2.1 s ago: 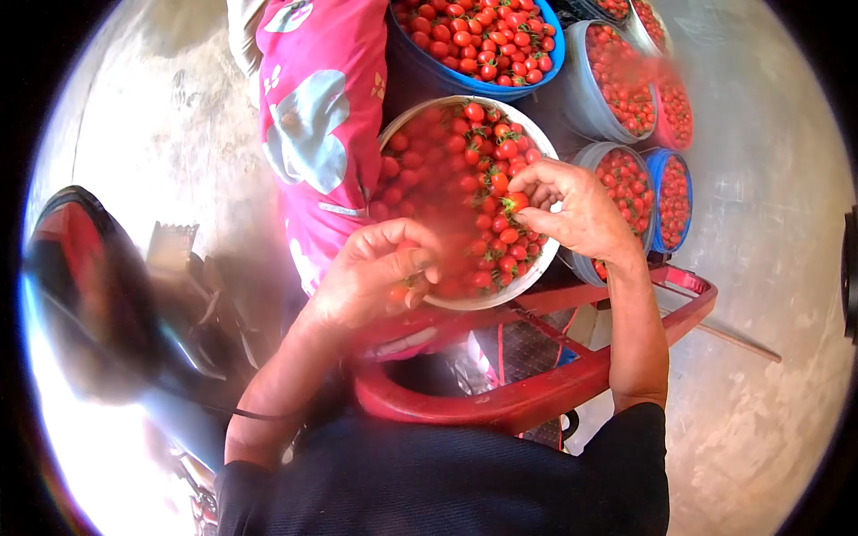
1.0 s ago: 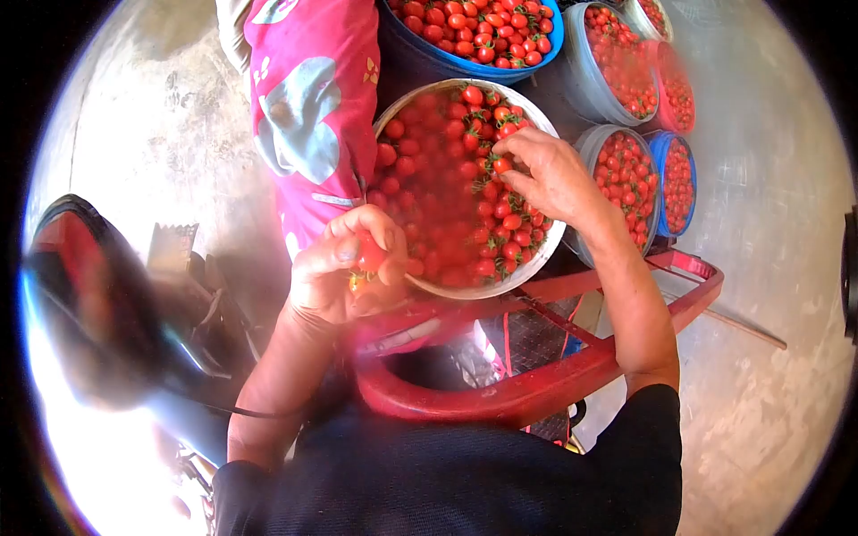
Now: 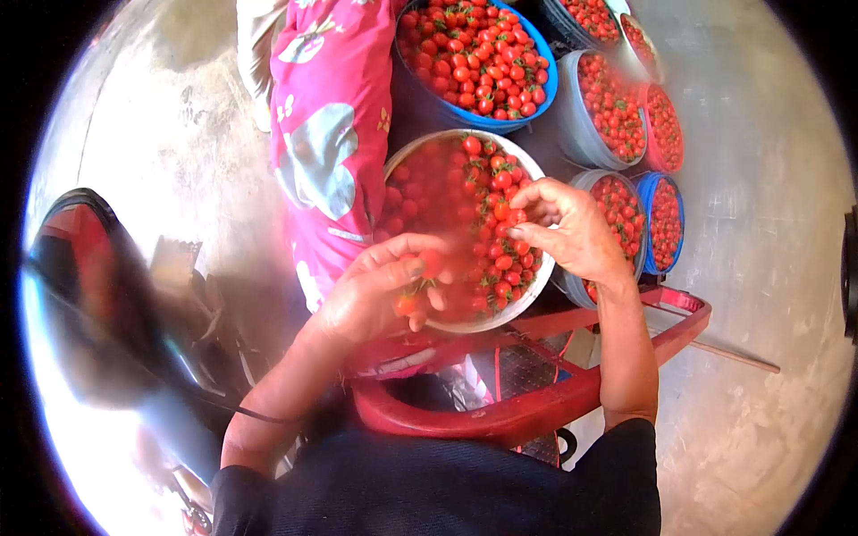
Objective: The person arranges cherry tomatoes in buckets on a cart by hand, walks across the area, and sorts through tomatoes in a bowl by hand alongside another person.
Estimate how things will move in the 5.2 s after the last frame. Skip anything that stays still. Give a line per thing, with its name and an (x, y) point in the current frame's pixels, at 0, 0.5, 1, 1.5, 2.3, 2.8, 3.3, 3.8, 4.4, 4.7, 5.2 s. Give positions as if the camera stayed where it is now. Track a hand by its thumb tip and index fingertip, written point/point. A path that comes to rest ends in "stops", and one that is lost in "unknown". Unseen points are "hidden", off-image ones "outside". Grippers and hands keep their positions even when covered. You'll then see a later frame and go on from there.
orange-red cherry tomato: (408, 306) (388, 314) (386, 314) (387, 313) hidden hidden hidden hidden hidden hidden hidden
left hand: (414, 258)/(440, 246) (407, 257)/(436, 251) (407, 262)/(436, 253) (411, 260)/(438, 255) (415, 241)/(434, 236) (492, 277)/(484, 221) (447, 278)/(427, 201) (432, 263)/(416, 213) (329, 231)/(371, 207) stops
right hand: (516, 228)/(516, 212) (501, 138)/(501, 126) (480, 104)/(482, 85) (514, 139)/(510, 139) (486, 196)/(469, 207) (495, 205)/(446, 211) (496, 203)/(487, 197) (599, 64)/(595, 75) (528, 218)/(531, 209) (487, 211)/(483, 200) (509, 228)/(500, 217)

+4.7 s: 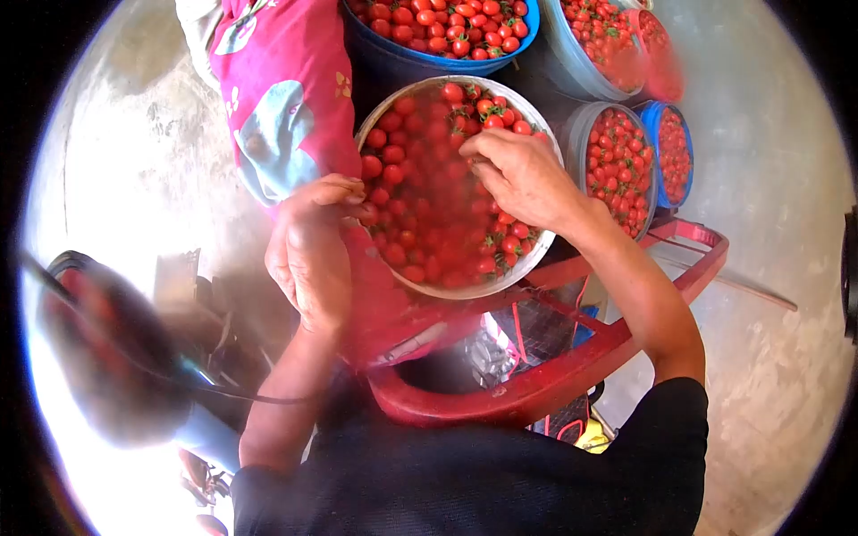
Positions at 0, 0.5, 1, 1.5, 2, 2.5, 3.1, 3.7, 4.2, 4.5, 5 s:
left hand: (284, 232)/(334, 188) (288, 230)/(336, 192) (290, 226)/(337, 192) (299, 223)/(344, 192) (300, 219)/(349, 194) (300, 222)/(351, 194) (300, 219)/(351, 195) stops
right hand: (479, 165)/(473, 153) (508, 180)/(495, 169) (448, 188)/(433, 165) (426, 205)/(420, 167) (430, 228)/(425, 199) (426, 228)/(423, 204) (453, 222)/(439, 199) (508, 199)/(495, 184) (534, 210)/(520, 194) (542, 218)/(529, 203) (491, 207)/(478, 182)

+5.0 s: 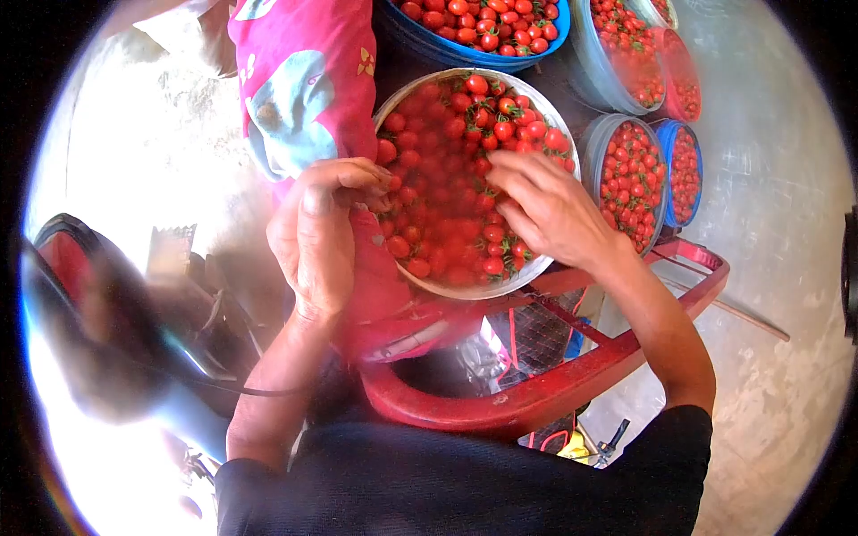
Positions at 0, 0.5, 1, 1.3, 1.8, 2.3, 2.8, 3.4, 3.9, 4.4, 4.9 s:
right hand: (507, 207)/(497, 180) (447, 169)/(456, 139) (442, 197)/(451, 164) (436, 199)/(451, 170) (447, 227)/(456, 203) (512, 219)/(505, 200) (539, 217)/(532, 201) (505, 268)/(497, 252) (527, 168)/(520, 153) (497, 177)/(510, 140) (484, 174)/(511, 144)

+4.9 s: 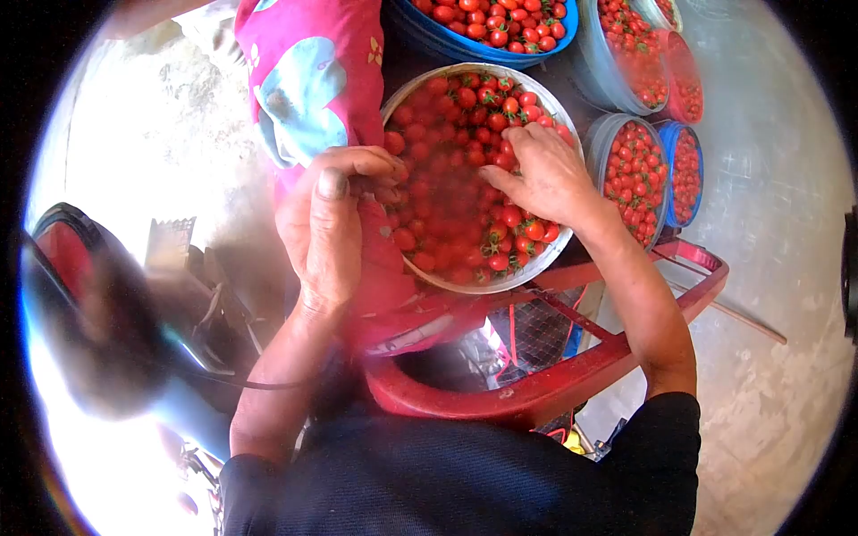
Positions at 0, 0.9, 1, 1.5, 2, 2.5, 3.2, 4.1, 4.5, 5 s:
red cherry tomato with yellow patch: hidden (487, 195) (469, 190) (353, 161) (348, 164) (354, 162) (417, 174) (355, 186) (362, 185) (365, 184)
left hand: (318, 177)/(382, 169) (445, 196)/(446, 161) (464, 200)/(459, 153) (342, 164)/(357, 137) (333, 167)/(353, 138) (341, 161)/(370, 135) (389, 154)/(415, 159) (316, 181)/(366, 164) (328, 178)/(372, 163) (330, 179)/(371, 162)
right hand: (491, 168)/(519, 139) (490, 214)/(498, 188) (480, 204)/(485, 175) (505, 153)/(521, 141) (484, 154)/(518, 143) (470, 167)/(467, 152) (504, 150)/(507, 134) (470, 165)/(513, 142) (466, 161)/(512, 145) (459, 176)/(501, 149)

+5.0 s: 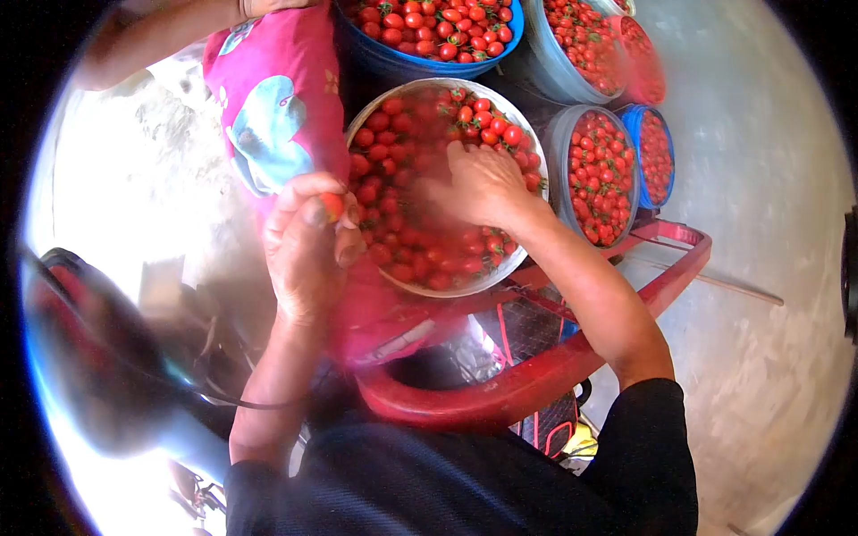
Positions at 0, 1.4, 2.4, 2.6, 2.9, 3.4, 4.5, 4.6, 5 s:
handful of red cherry tomatoes: hidden hidden (445, 180) (446, 168) (440, 150) (430, 173) hidden hidden hidden
left hand: (299, 206)/(334, 186) (309, 202)/(339, 185) (313, 201)/(338, 182) (309, 202)/(341, 181) (314, 202)/(339, 183) (312, 200)/(342, 182) (278, 196)/(326, 189) stops
right hand: (423, 188)/(461, 157) (416, 196)/(433, 169) (411, 150)/(408, 161) (422, 136)/(421, 155) (438, 118)/(426, 118) (442, 172)/(432, 160) (437, 181)/(449, 160) (430, 177)/(440, 166) (408, 179)/(408, 171)

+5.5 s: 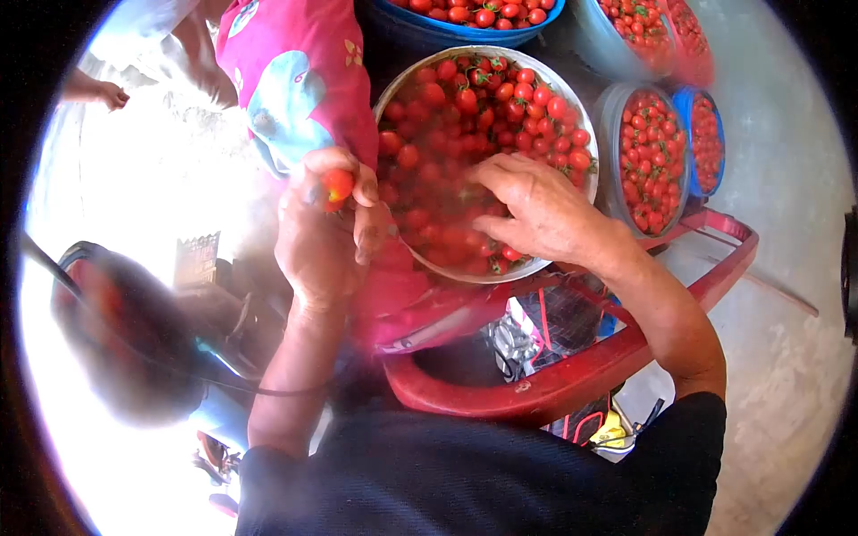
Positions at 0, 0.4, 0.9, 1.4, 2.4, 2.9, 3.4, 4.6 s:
red cherry tomato with yellow patch: (337, 185) (339, 185) (338, 187) (338, 186) (389, 152) (377, 175) (341, 175) (336, 181)
red cherry tomato: hidden hidden hidden hidden (461, 151) (397, 176) (331, 219) (330, 225)
left hand: (294, 180)/(347, 168) (294, 181)/(348, 167) (294, 185)/(344, 158) (300, 188)/(346, 161) (349, 140)/(397, 131) (341, 133)/(402, 133) (307, 155)/(347, 146) (296, 169)/(341, 154)
right hand: (484, 218)/(479, 179) (488, 217)/(490, 199) (470, 232)/(469, 213) (491, 202)/(489, 191) (495, 122)/(450, 150) (429, 161)/(411, 167) (480, 242)/(479, 224) (509, 279)/(506, 271)

